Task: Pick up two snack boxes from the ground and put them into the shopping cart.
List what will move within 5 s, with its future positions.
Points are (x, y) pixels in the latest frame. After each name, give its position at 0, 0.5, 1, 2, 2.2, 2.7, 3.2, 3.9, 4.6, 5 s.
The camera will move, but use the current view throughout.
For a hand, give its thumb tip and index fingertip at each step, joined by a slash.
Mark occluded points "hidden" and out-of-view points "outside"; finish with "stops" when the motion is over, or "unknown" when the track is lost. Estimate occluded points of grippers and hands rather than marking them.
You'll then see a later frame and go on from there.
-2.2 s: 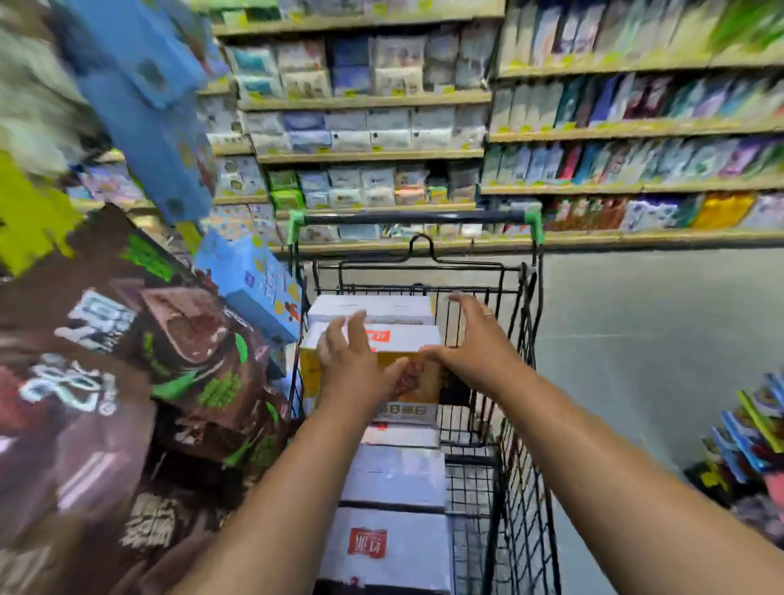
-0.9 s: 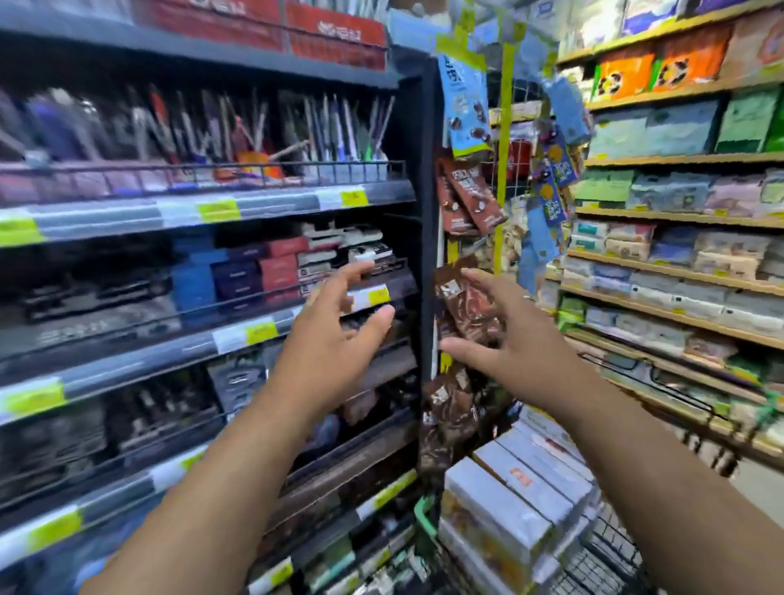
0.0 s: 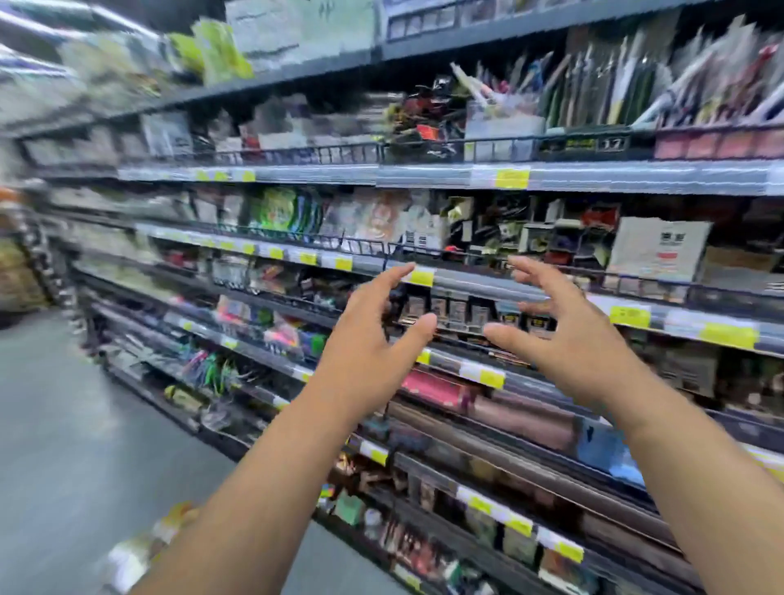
yellow and white snack box: (178, 521) (178, 521) (178, 521) (178, 521) (178, 521) (178, 521) (178, 521) (166, 537) (135, 430) (149, 379)
left hand: (432, 313)/(419, 261) (195, 319)/(164, 276) (40, 347)/(4, 313) (90, 312)/(74, 294) (73, 333)/(55, 318) (66, 398)/(60, 391) (127, 479)/(120, 475) (153, 536)/(142, 532) (114, 427)/(104, 426) (121, 375)/(115, 366)
right hand: (489, 331)/(503, 254) (229, 313)/(235, 260) (72, 342)/(77, 296) (102, 311)/(110, 287) (83, 335)/(91, 312) (84, 409)/(102, 394) (139, 493)/(161, 477) (169, 544)/(193, 529) (143, 431)/(177, 408) (153, 383)/(187, 359)

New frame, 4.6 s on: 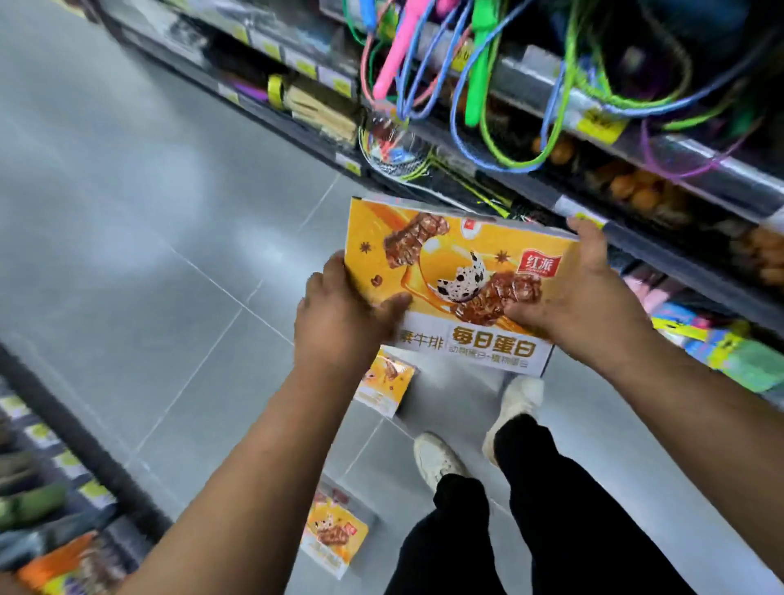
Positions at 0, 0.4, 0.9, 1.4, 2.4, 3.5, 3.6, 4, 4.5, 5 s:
yellow and white snack box: (456, 286) outside hidden hidden hidden hidden hidden outside outside outside

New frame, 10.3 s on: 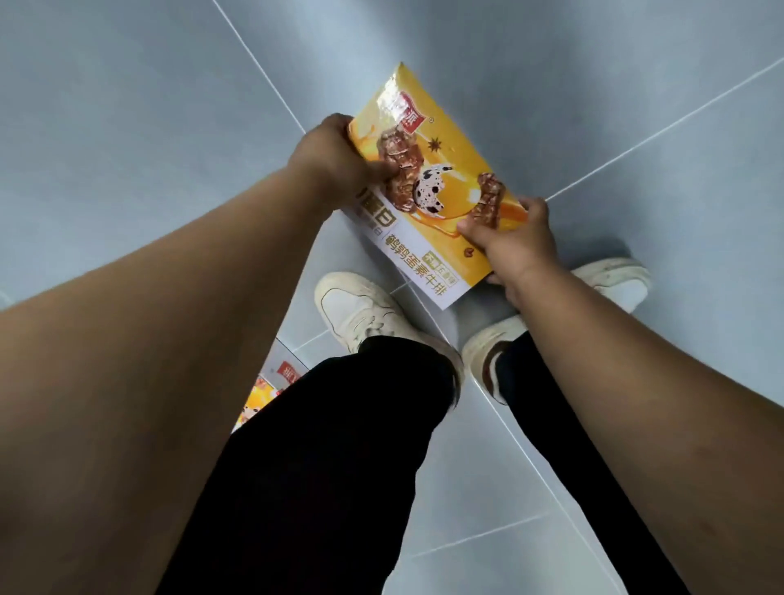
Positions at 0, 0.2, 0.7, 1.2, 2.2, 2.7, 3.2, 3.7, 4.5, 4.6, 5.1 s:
yellow and white snack box: (429, 190) (458, 192) hidden hidden hidden hidden hidden hidden hidden hidden outside
left hand: (400, 173)/(358, 137) (416, 163)/(366, 129) unknown
right hand: (460, 222)/(518, 197) (491, 222)/(564, 187) unknown

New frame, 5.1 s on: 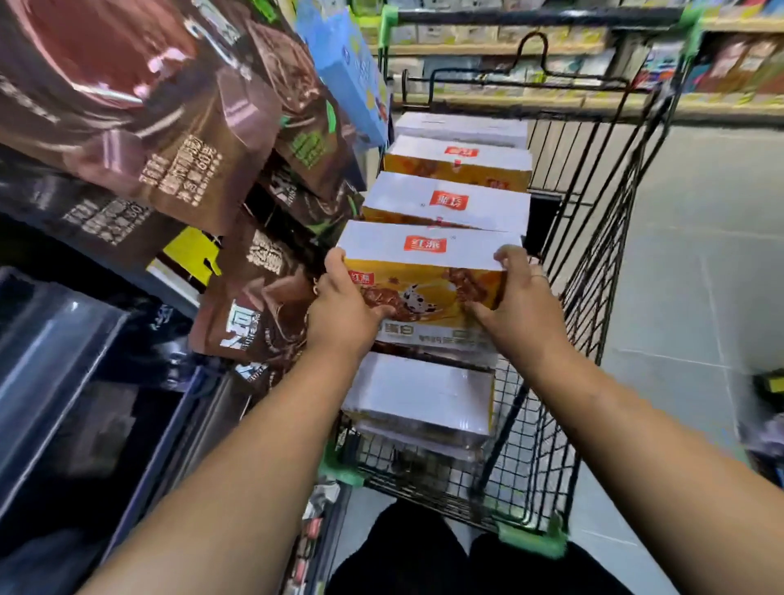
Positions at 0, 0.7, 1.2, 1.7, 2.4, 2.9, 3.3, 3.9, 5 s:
left hand: (390, 305)/(335, 254) (385, 287)/(355, 246) (558, 115)/outside unknown
right hand: (469, 303)/(495, 257) (483, 296)/(503, 247) (678, 126)/outside unknown

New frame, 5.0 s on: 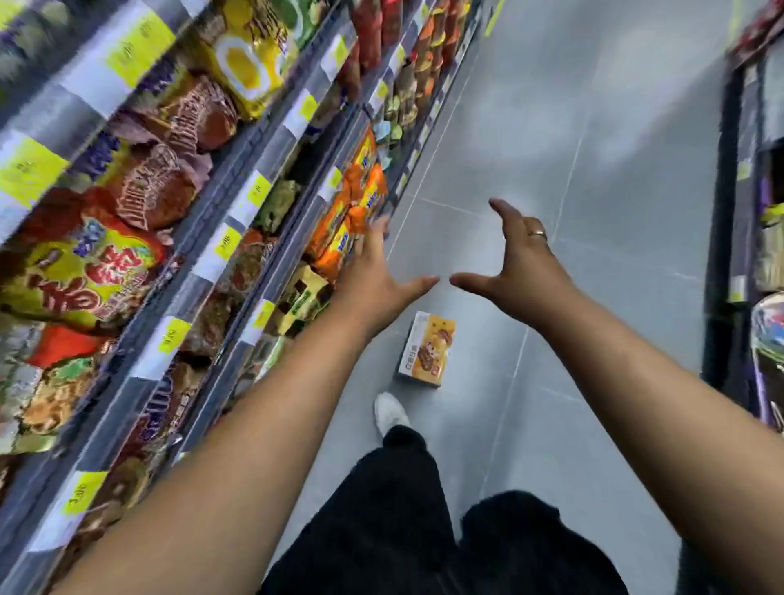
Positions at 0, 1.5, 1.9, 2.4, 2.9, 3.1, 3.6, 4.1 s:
yellow and white snack box: (426, 348) (443, 321) (493, 250) outside hidden hidden hidden hidden
left hand: (434, 280)/(387, 219) (431, 334)/(424, 325) (470, 259)/(459, 244) (707, 227)/(717, 175) unknown
right hand: (450, 277)/(493, 202) (448, 311)/(467, 296) (504, 245)/(540, 227) outside unknown

